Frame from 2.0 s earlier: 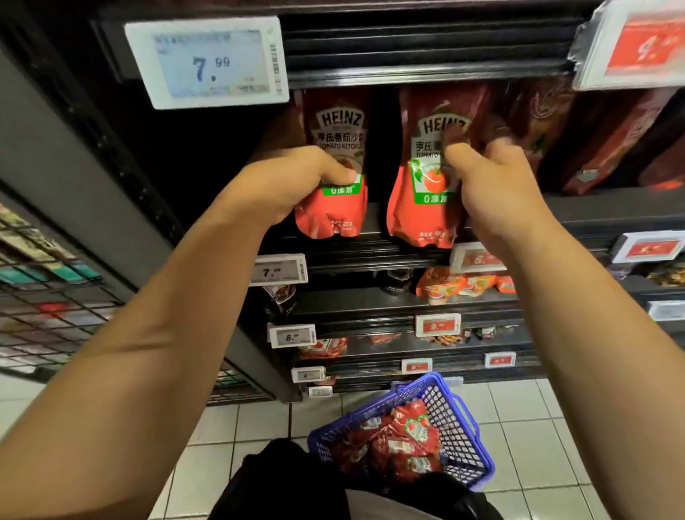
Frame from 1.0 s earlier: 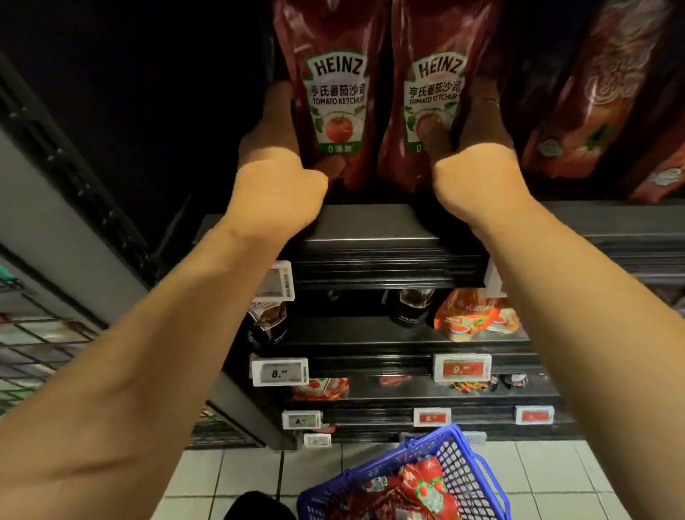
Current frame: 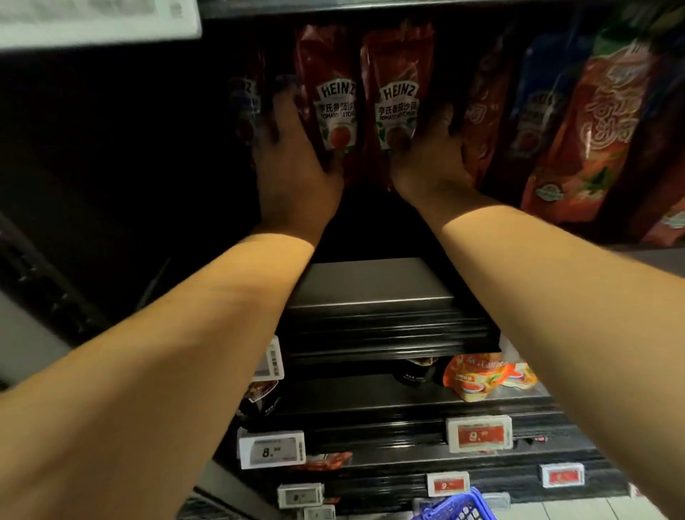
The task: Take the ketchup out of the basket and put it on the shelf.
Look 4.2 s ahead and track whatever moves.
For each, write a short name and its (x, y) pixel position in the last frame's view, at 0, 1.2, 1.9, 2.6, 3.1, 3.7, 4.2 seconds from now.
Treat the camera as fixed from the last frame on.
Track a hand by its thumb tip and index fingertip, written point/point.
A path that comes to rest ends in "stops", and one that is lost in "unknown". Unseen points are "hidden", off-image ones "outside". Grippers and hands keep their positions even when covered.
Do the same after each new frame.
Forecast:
red Heinz ketchup pouch: (334, 107) (297, 97) (299, 105) (329, 148) hidden hidden hidden
red Heinz ketchup pouch: (396, 107) (360, 97) (361, 103) (387, 143) hidden hidden hidden
left hand: (343, 147)/(292, 86) (324, 162)/(312, 124) (333, 169)/(316, 130) (286, 224)/(277, 203) (271, 462)/(288, 425) outside outside
right hand: (393, 134)/(445, 101) (346, 173)/(360, 133) (350, 177)/(367, 137) (437, 207)/(453, 191) (577, 335)/(559, 283) outside outside

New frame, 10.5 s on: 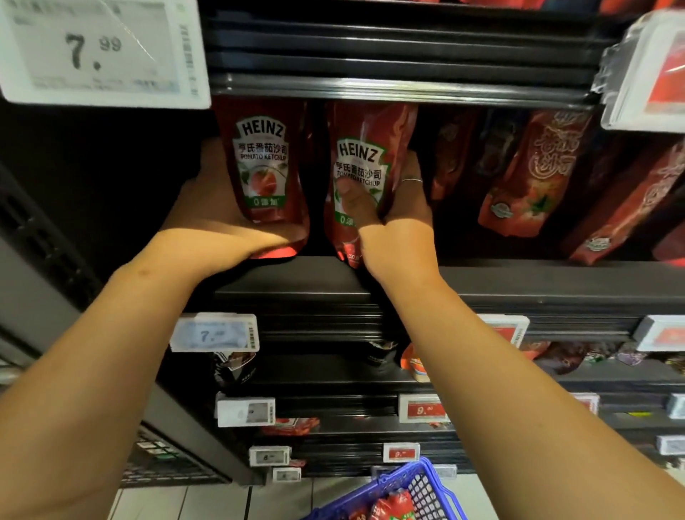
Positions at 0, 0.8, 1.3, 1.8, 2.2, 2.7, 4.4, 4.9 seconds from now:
red Heinz ketchup pouch: (264, 174) (231, 151) (244, 133) (239, 125) (238, 134) (230, 144) stops
red Heinz ketchup pouch: (362, 180) (336, 148) (358, 138) (295, 126) (287, 130) (282, 138) stops
left hand: (310, 232)/(252, 140) (277, 214)/(204, 135) (273, 177)/(212, 112) (271, 166)/(220, 125) (265, 170)/(220, 131) (261, 188)/(258, 178) outside outside
right hand: (340, 180)/(367, 150) (328, 137)/(352, 142) (355, 161)/(385, 144) (305, 160)/(327, 136) (313, 166)/(329, 140) (367, 218)/(380, 201) outside outside

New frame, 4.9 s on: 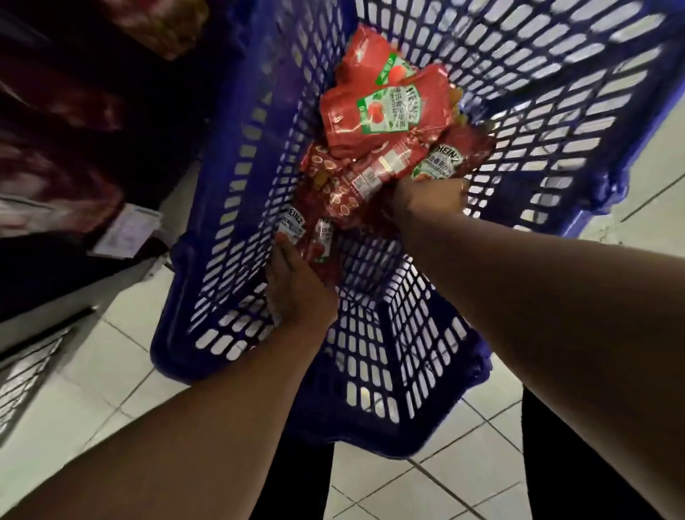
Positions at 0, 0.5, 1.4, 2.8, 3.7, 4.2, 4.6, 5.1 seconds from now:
left hand: (332, 281)/(281, 236) (320, 256)/(284, 219) unknown
right hand: (393, 197)/(420, 196) (412, 179)/(422, 175) unknown

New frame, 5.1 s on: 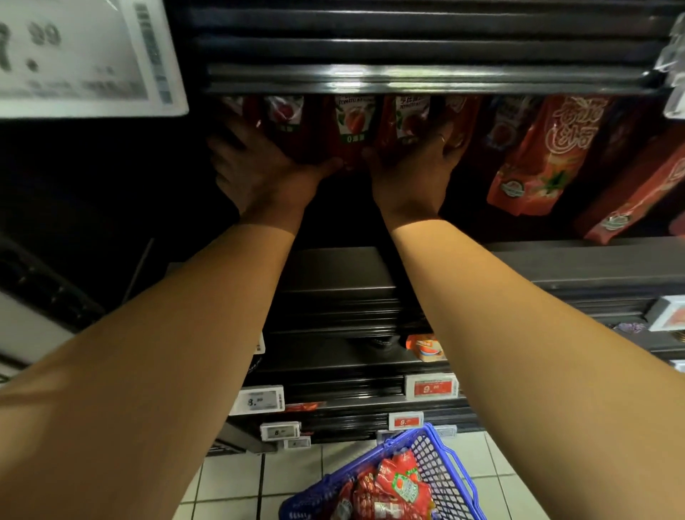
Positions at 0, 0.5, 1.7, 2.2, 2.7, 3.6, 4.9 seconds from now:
red Heinz ketchup pouch: (351, 127) (350, 149) hidden hidden hidden hidden hidden
red Heinz ketchup pouch: (409, 123) (402, 149) hidden hidden hidden hidden hidden
red Heinz ketchup pouch: (342, 504) (342, 504) (342, 504) (342, 504) outside (433, 509) (230, 200)
red Heinz ketchup pouch: (381, 508) (381, 508) (381, 508) (381, 508) (393, 513) outside (339, 204)
left hand: (336, 158)/(218, 115) (318, 153)/(215, 125) outside outside/(329, 513) outside/(331, 513) outside/(457, 504) (238, 180)/(218, 142)
right hand: (368, 150)/(448, 120) (375, 174)/(443, 132) (460, 516)/(454, 508) unknown

